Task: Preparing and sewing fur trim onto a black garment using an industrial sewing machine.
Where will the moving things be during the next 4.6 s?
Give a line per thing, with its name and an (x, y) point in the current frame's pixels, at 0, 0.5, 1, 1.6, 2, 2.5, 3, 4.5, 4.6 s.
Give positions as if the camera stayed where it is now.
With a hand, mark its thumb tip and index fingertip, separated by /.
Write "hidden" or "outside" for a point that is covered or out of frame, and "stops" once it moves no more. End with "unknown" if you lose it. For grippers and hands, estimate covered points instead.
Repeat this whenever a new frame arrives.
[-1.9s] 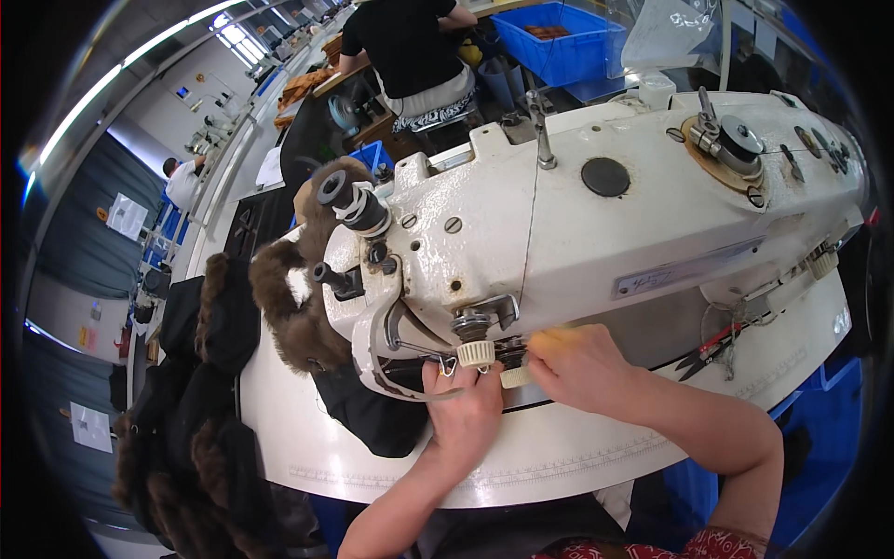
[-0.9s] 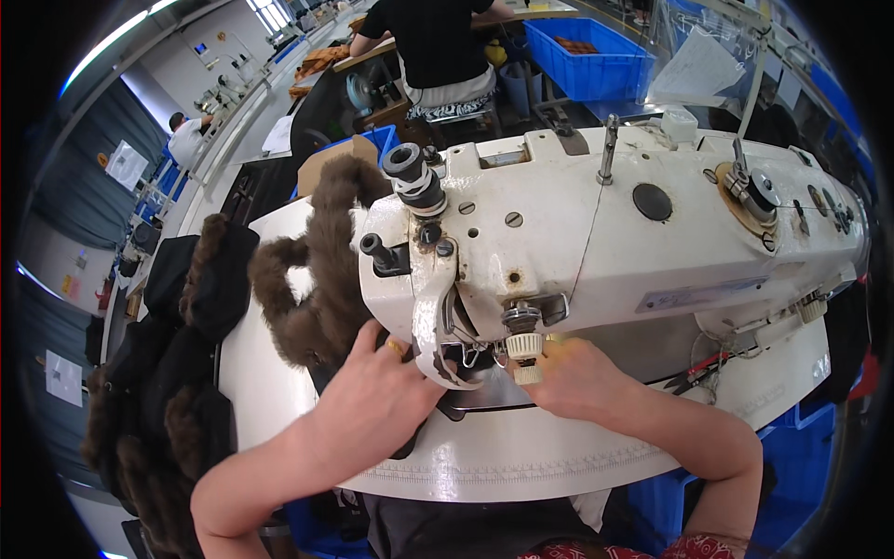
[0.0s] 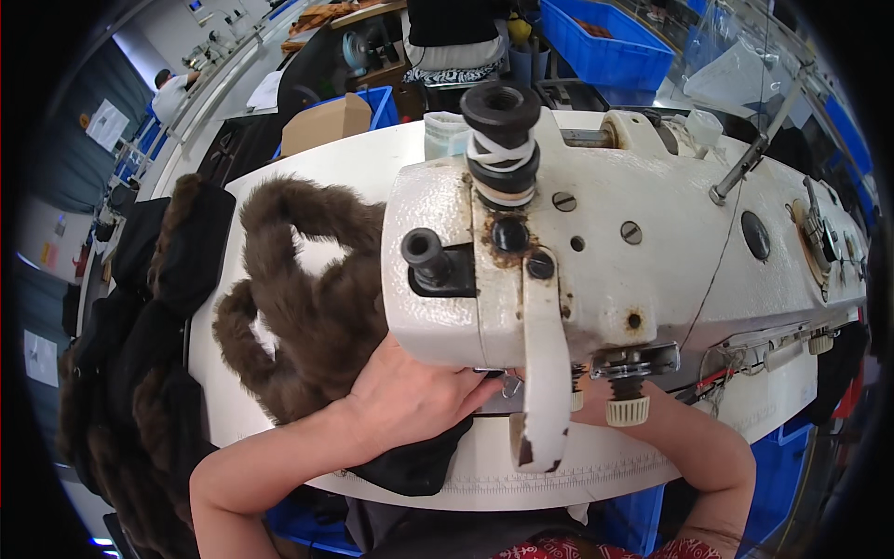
black fabric piece with brown fur trim loops: (342, 335) (346, 343) (329, 348) (328, 370) (294, 394) (309, 381) (285, 372) (335, 375) (336, 376)
left hand: (491, 397)/(486, 372) (488, 372)/(476, 360) (478, 373)/(468, 360) (478, 382)/(443, 383) (462, 381)/(456, 365) (469, 368)/(450, 370) (466, 378)/(461, 366) (487, 382)/(479, 369) (487, 379)/(476, 371)
right hand: (548, 381)/(525, 366) (545, 378)/(551, 380) (535, 375)/(542, 379) (534, 371)/(532, 367) (537, 372)/(521, 355) (521, 379)/(500, 355) (523, 379)/(502, 367) (532, 380)/(536, 382) (532, 378)/(534, 380)

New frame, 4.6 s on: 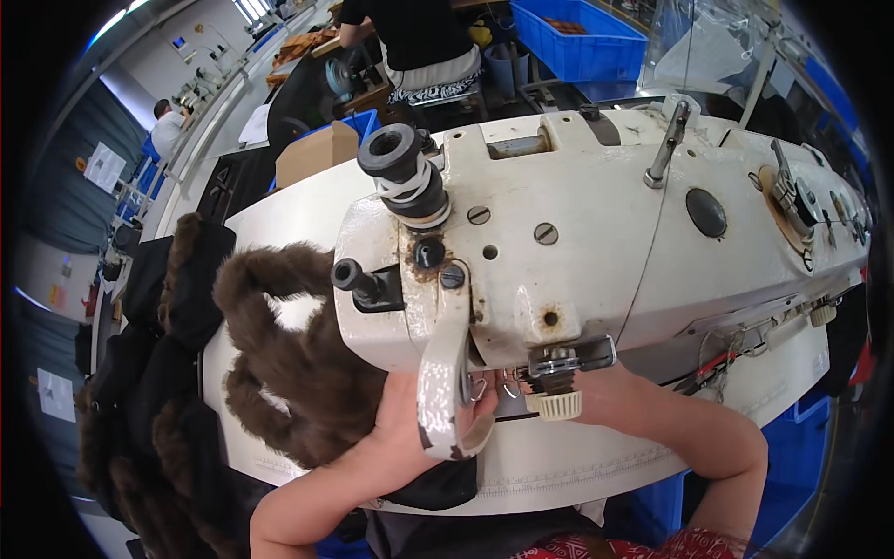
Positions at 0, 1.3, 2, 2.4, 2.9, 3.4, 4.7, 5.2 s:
black fabric piece with brown fur trim loops: (342, 391) (370, 324) (388, 336) (397, 311) (384, 313) (393, 317) (353, 305) (354, 302)
left hand: (488, 385)/(477, 378) (473, 396)/(467, 351) (445, 435)/(341, 403) (428, 400)/(341, 355) (414, 396)/(389, 366) (431, 397)/(397, 369) (334, 356)/(382, 334) (340, 347)/(393, 326)
right hand: (535, 382)/(536, 383) (495, 363)/(489, 339) (501, 400)/(493, 369) (516, 403)/(516, 359) (526, 388)/(531, 360) (478, 387)/(484, 375) (467, 468)/(454, 429) (480, 363)/(482, 338)

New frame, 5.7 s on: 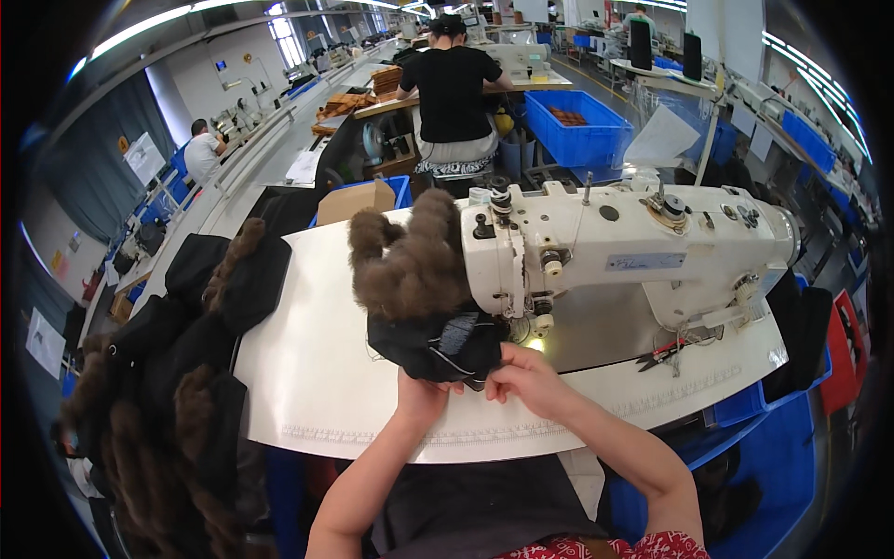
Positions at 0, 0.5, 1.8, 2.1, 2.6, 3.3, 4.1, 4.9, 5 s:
black fabric piece with brown fur trim loops: (419, 300) (438, 292) (436, 318) (445, 316) (438, 329) (398, 333) (371, 326) stops
left hand: (414, 343)/(448, 340) (445, 338)/(460, 328) (495, 450)/(498, 419) (439, 471)/(440, 413) (383, 486)/(388, 413) (501, 398)/(502, 362) (468, 375)/(471, 363) (467, 357)/(457, 357) (463, 361)/(455, 358)
right hand: (493, 374)/(484, 367) (507, 343)/(492, 326) (514, 354)/(513, 344) (523, 344)/(518, 331) (518, 348)/(517, 337) (508, 380)/(510, 372) (526, 376)/(520, 363) (522, 356)/(532, 364) (521, 355)/(532, 365)

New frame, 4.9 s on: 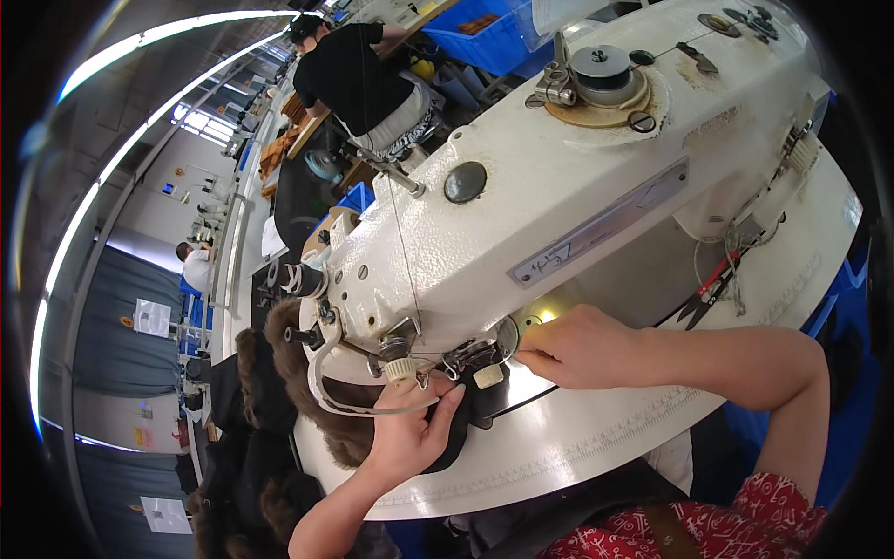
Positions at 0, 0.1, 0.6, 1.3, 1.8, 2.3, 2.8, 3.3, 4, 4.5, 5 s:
black fabric piece with brown fur trim loops: (349, 419) (348, 420) (364, 417) (362, 400) (362, 391) (367, 390) (365, 400) (353, 424) (353, 426) (359, 425) (364, 422)
left hand: (460, 393)/(450, 398) (459, 398)/(449, 399) (473, 411)/(470, 402) (442, 400)/(437, 381) (443, 392)/(452, 377) (451, 396)/(466, 380) (471, 424)/(459, 411) (489, 398)/(469, 380) (467, 397)/(460, 387) (475, 412)/(461, 401) (478, 405)/(471, 390)
right hand: (525, 361)/(546, 358) (523, 362)/(546, 362) (492, 395)/(529, 411) (507, 380)/(480, 360) (498, 373)/(485, 359) (506, 378)/(492, 368) (514, 364)/(520, 351) (529, 377)/(525, 365) (528, 395)/(517, 388) (533, 407)/(515, 398) (535, 404)/(509, 389)

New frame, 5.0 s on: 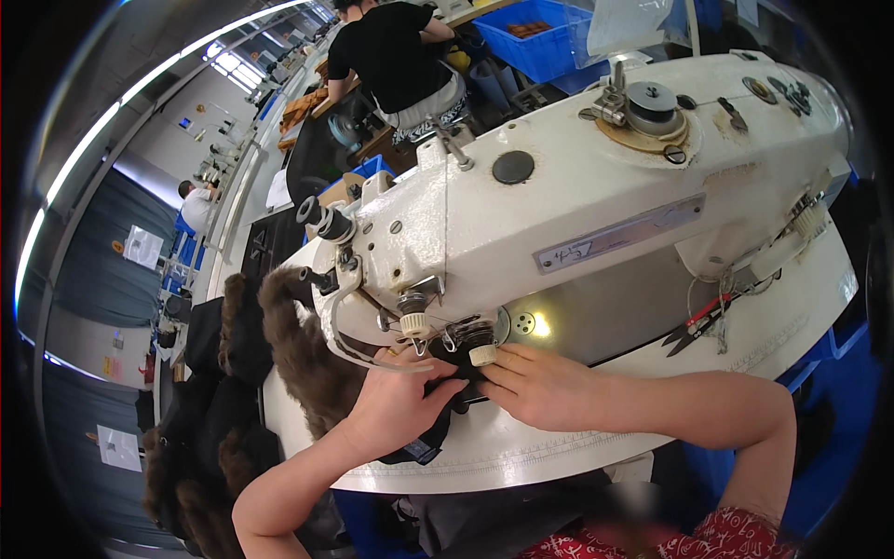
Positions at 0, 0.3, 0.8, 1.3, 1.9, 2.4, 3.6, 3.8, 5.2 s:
black fabric piece with brown fur trim loops: (342, 384) (352, 375) (358, 360) (343, 360) (337, 356) (340, 364) (383, 362) (382, 364) (360, 354)
left hand: (458, 388)/(454, 372) (457, 378)/(462, 370) (456, 377)/(459, 364) (456, 380)/(442, 365) (460, 373)/(449, 363) (465, 375)/(456, 369) (503, 409)/(496, 378) (507, 409)/(503, 378) (475, 370)/(473, 353)
right hand: (512, 400)/(490, 379) (503, 406)/(477, 386) (508, 404)/(484, 379) (508, 399)/(484, 378) (504, 402)/(478, 376) (498, 405)/(475, 381) (531, 380)/(515, 367) (533, 381)/(519, 372) (508, 358)/(516, 352)

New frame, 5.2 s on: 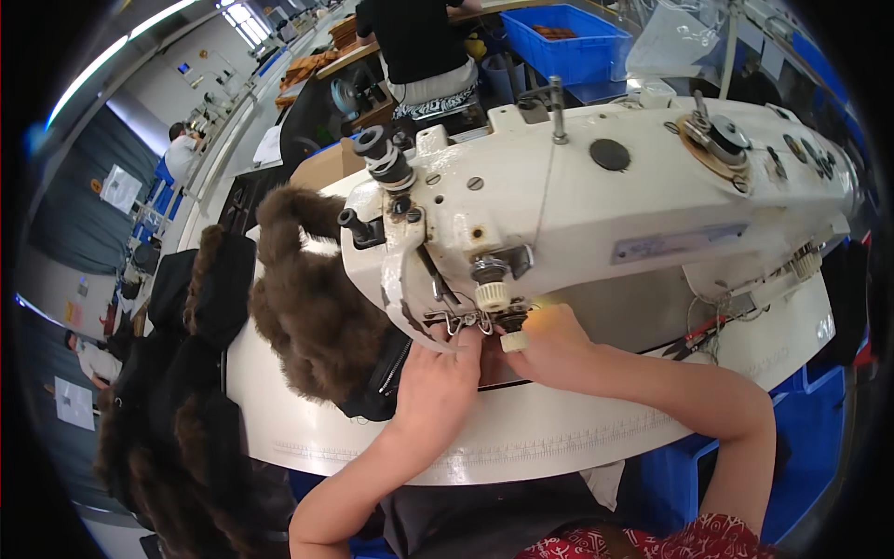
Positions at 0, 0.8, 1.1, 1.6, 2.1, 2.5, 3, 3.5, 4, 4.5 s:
black fabric piece with brown fur trim loops: (349, 328) (341, 370) (353, 405) (371, 423) (375, 434) (375, 428) (392, 432) (353, 356) (358, 300) (355, 299)
left hand: (473, 359)/(473, 340) (437, 389)/(427, 379) (431, 375)/(429, 362) (456, 371)/(432, 365) (450, 356)/(438, 360) (450, 361)/(433, 366) (469, 354)/(457, 359) (434, 409)/(442, 346) (414, 373)/(447, 335) (407, 360)/(420, 364)
right hand: (505, 350)/(514, 345) (497, 350)/(492, 343) (468, 360)/(480, 346) (472, 350)/(485, 339) (470, 410)/(472, 386) (471, 430)/(461, 391) (468, 444)/(480, 419) (462, 422)/(453, 403) (462, 361)/(472, 348) (470, 365)/(490, 355)

